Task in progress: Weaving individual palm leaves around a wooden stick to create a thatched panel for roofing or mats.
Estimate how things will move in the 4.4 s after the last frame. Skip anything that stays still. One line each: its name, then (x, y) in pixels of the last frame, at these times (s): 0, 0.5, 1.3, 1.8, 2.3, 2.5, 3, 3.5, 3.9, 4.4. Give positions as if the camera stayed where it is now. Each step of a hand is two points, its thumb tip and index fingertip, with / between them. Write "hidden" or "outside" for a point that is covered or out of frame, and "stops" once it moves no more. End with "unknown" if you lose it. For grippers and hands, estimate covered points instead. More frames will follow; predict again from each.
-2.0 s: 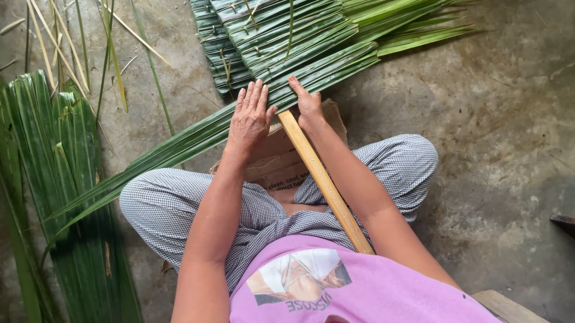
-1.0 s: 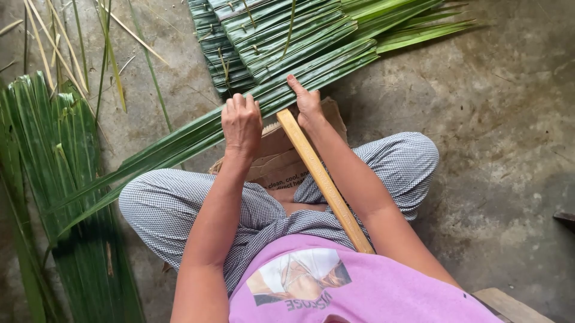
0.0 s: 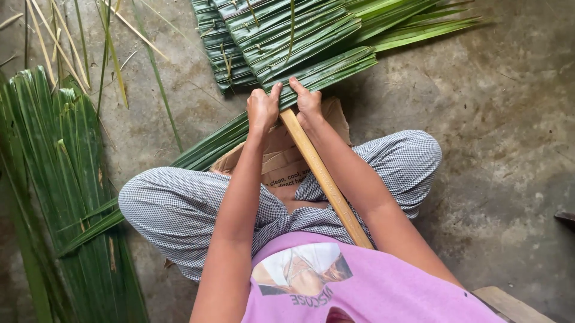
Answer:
long green palm leaves: (286, 93) (289, 89) (322, 73) (325, 71) (326, 75) (321, 79) (321, 79) (317, 81) (321, 83) (320, 85)
thatched palm leaf panel: (289, 31) (283, 32) (285, 33) (284, 32) (288, 31) (279, 29) (279, 3) outside outside (283, 5)
left hand: (283, 84)/(270, 100) (274, 82)/(274, 89) (277, 83)/(277, 87) (276, 84)/(276, 87) (278, 87)/(281, 87) (274, 88)/(275, 89) (268, 82)/(271, 88) (260, 84)/(268, 90) (265, 83)/(266, 94) (268, 80)/(266, 90)
right hand: (288, 75)/(296, 80) (297, 85)/(299, 114) (303, 100)/(315, 107) (340, 59)/(340, 73) (343, 57)/(335, 64) (333, 61)/(332, 64) (331, 57)/(344, 65) (330, 61)/(338, 65) (333, 65)/(339, 77) (333, 68)/(341, 76)

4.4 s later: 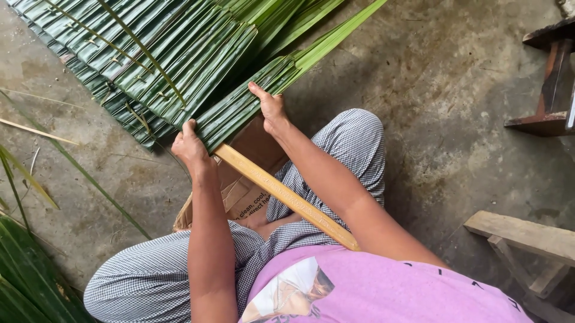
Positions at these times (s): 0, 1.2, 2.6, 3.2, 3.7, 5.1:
thatched palm leaf panel: (164, 51) (171, 46) (170, 45) (171, 44) (170, 48) (169, 69)
left hand: (189, 121)/(192, 130) (188, 117)/(203, 117) (184, 136)/(193, 126) (183, 128)/(196, 117) (183, 127)/(191, 123) (194, 147)/(204, 141)

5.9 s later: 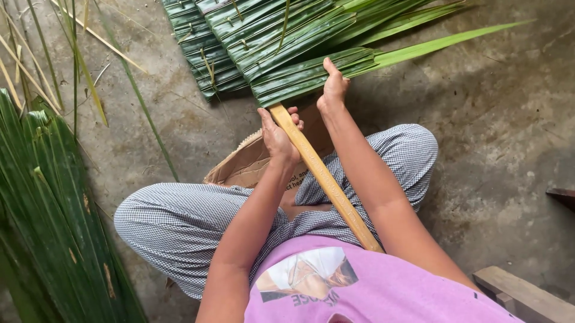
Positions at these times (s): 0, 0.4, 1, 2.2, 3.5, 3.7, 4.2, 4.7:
long green palm leaves: (311, 77) (312, 76) (311, 79) (308, 59) (308, 62) stops
left hand: (257, 111)/(273, 104) (257, 109)/(276, 104) (254, 109)/(287, 109) (256, 72)/(258, 72) (244, 59)/(235, 63) (229, 38)/(222, 30) (232, 5)/(232, 8) (225, 32)/(226, 37)
right hand: (329, 60)/(326, 65) (328, 61)/(326, 63) (329, 63)/(327, 65) (318, 41)/(319, 45) (271, 62)/(277, 71) (273, 70)/(271, 74) stops

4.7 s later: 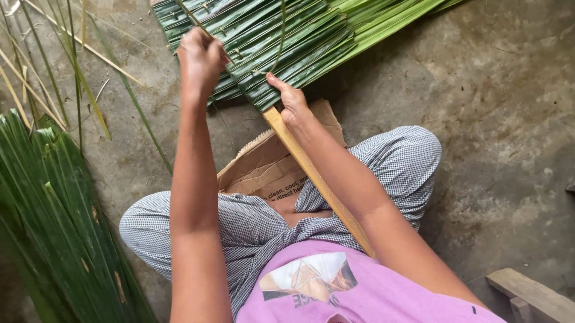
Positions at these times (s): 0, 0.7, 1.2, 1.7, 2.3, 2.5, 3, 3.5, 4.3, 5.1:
flat wooden stick: (319, 182) (321, 185) (321, 185) (323, 187) (324, 187) (328, 188) (333, 188) stops
thin stitching strip: (283, 22) (347, 84) (389, 89) (395, 110) (383, 140) (344, 30) (339, 77) (361, 73) (361, 29) (364, 36)
left hand: (218, 42)/(219, 47) (253, 74)/(251, 75) (254, 79)/(250, 82) (262, 83)/(257, 84) (263, 83)/(259, 84) (230, 94)/(233, 88) (266, 102)/(268, 103) (267, 132)/(262, 118) (265, 116)/(267, 115) (271, 110)/(271, 120)

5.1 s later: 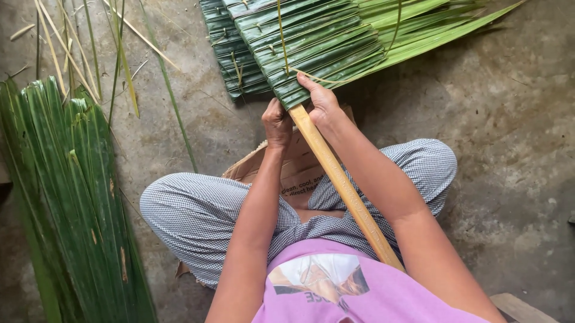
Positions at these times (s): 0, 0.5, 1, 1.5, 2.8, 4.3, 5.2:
flat wooden stick: (343, 185) (342, 185) (347, 186) (345, 187) (331, 177) stops
thin stitching strip: (394, 40) (398, 65) (406, 56) (392, 51) (276, 50) (273, 45) (278, 49)
left hand: (295, 101)/(293, 111) (298, 97)/(298, 105) (298, 99)/(297, 105) (297, 99)/(298, 102) (277, 60)/(281, 57) (276, 43)/(272, 44) (292, 90)/(291, 89)

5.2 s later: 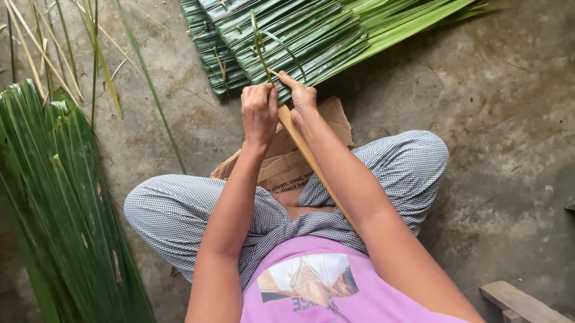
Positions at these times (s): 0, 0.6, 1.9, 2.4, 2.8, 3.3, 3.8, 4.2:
flat wooden stick: (319, 175) (318, 174) (317, 172) (318, 171) (316, 170) (295, 132) stops
thin stitching strip: (261, 45) (261, 48) (253, 29) (276, 47) (288, 45) (326, 68) (333, 61) (335, 60)
left hand: (277, 88)/(276, 87) (283, 76)/(284, 84) (303, 112)/(294, 90) (278, 74)/(287, 69) (290, 84)/(301, 81) (317, 120)/(330, 120) (325, 125)/(335, 125) (326, 124)/(337, 123)
right hand: (279, 71)/(285, 77) (281, 73)/(290, 81) (281, 71)/(293, 88) (282, 76)/(287, 81) stops

